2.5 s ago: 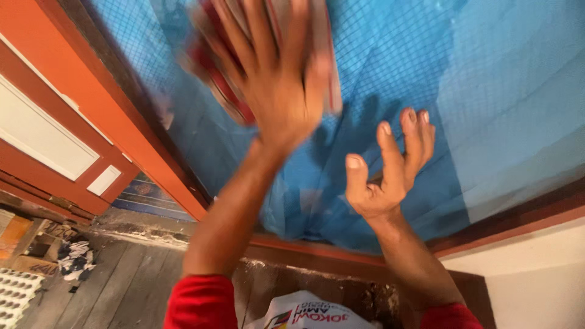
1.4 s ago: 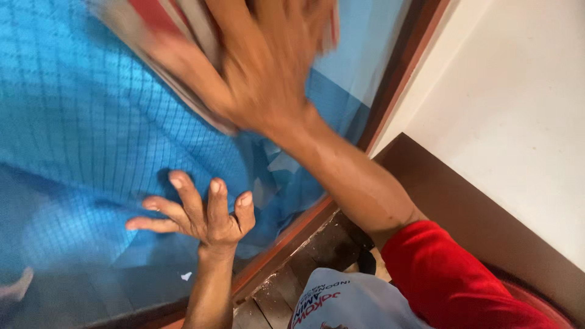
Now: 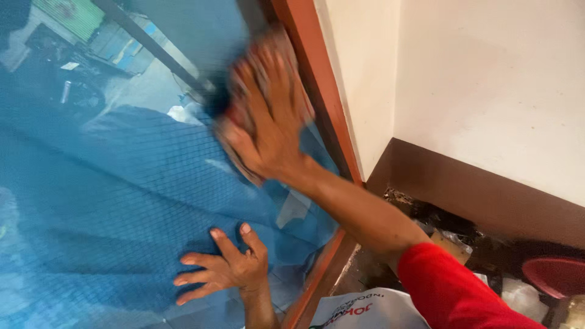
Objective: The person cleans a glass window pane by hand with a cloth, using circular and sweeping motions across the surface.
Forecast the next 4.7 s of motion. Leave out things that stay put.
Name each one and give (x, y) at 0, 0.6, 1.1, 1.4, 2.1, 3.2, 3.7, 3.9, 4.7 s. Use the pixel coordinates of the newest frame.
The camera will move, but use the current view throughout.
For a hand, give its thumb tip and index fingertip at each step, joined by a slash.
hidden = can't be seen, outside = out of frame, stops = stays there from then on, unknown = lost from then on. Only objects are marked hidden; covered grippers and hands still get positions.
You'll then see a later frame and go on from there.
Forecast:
red and grey striped cloth: (263, 102) (306, 139) (314, 154) (288, 102) (316, 160) (318, 166) (274, 107) (297, 125) (270, 153)
right hand: (228, 128)/(244, 71) (287, 149)/(302, 112) (300, 157)/(314, 125) (263, 137)/(294, 80) (303, 168)/(320, 139) (306, 174)/(322, 144) (248, 137)/(265, 81) (272, 146)/(285, 99) (247, 186)/(250, 140)

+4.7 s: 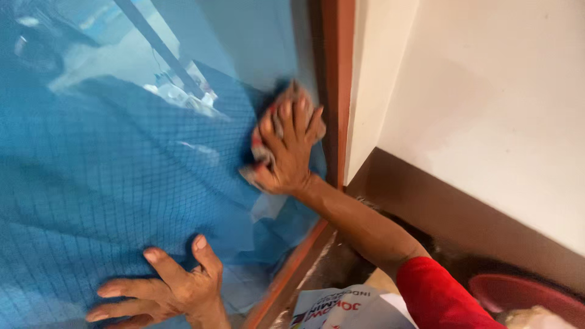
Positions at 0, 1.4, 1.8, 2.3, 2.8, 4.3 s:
red and grey striped cloth: (282, 135) (246, 101) (288, 186) (248, 115) (292, 168) (289, 131)
right hand: (250, 167)/(264, 117) (228, 125)/(253, 63) (272, 202)/(280, 172) (218, 140)/(229, 86) (275, 182)/(289, 148) (264, 157)/(282, 111)

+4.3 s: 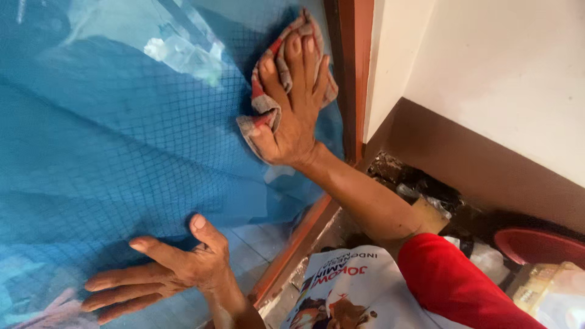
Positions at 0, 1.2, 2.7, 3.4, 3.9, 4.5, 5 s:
red and grey striped cloth: (285, 87) (290, 134) (172, 110) (233, 210) (41, 145) (186, 225) (159, 224)
left hand: (195, 221)/(132, 244) (194, 224)/(130, 245) (180, 264)/(150, 259) (161, 268)/(121, 265) (157, 267)/(119, 268) (154, 267)/(112, 279) (150, 269)/(106, 286)
right hand: (258, 122)/(274, 61) (256, 173)/(265, 131) (164, 157)/(140, 70) (223, 221)/(222, 193) (71, 175)/outside (184, 234)/(173, 202) (151, 223)/(138, 183)

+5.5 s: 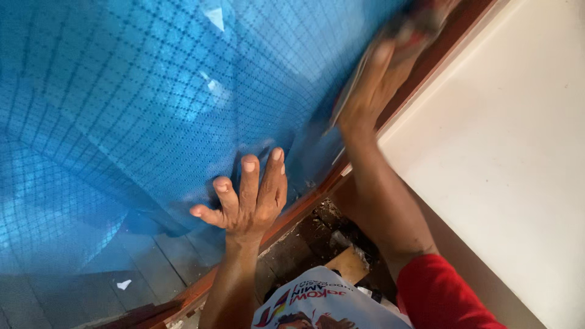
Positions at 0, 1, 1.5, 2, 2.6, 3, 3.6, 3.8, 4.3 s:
red and grey striped cloth: (395, 46) (361, 88) (325, 154) (375, 43) (319, 156) (358, 65) (309, 161) (322, 144) (337, 116)
right hand: (384, 48)/(434, 16) (335, 103)/(382, 59) (305, 162)/(339, 134) (357, 55)/(399, 10) (295, 172)/(325, 143) (337, 80)/(361, 51) (288, 176)/(312, 144) (300, 155)/(328, 121) (311, 135)/(355, 94)

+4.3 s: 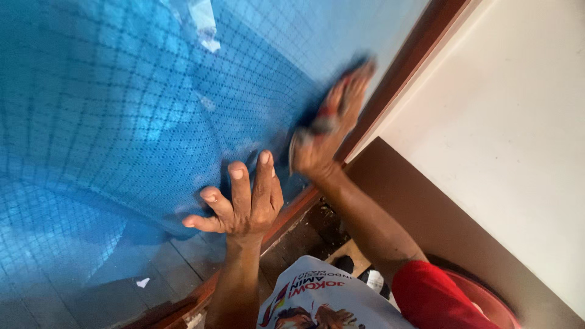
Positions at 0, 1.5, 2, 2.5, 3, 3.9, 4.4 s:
red and grey striped cloth: (329, 110) (318, 156) (342, 92) (340, 143) (366, 89) (348, 147) (351, 139)
left hand: (262, 165)/(260, 147) (264, 168)/(258, 148) (276, 179)/(262, 159) (300, 167)/(294, 152) (295, 168)/(290, 154) (271, 186)/(262, 171) (296, 169)/(295, 153)
right hand: (304, 132)/(346, 85) (307, 168)/(323, 154) (330, 96)/(371, 66) (338, 137)/(350, 129) (349, 95)/(368, 80) (355, 139)/(359, 137) (364, 129)/(366, 129)

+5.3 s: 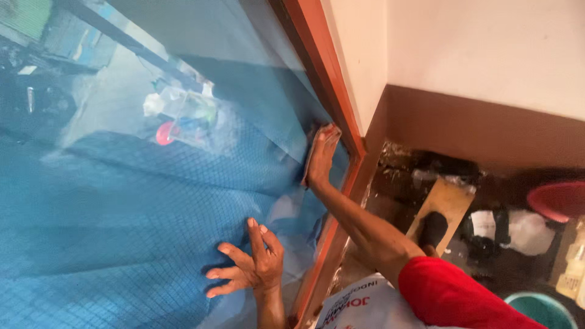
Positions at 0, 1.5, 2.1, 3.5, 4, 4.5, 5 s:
red and grey striped cloth: (318, 151) (161, 17) (246, 155) (56, 123) (190, 253) (82, 226) (208, 272)
left hand: (260, 226)/(246, 217) (254, 234)/(243, 229) (181, 282)/(153, 278) (174, 291)/(150, 285) outside outside outside
right hand: (320, 134)/(335, 124) (148, 71)/outside (240, 181)/(230, 132) (88, 164)/(19, 75) (195, 266)/(161, 247) (73, 233)/outside (208, 289)/(187, 267)

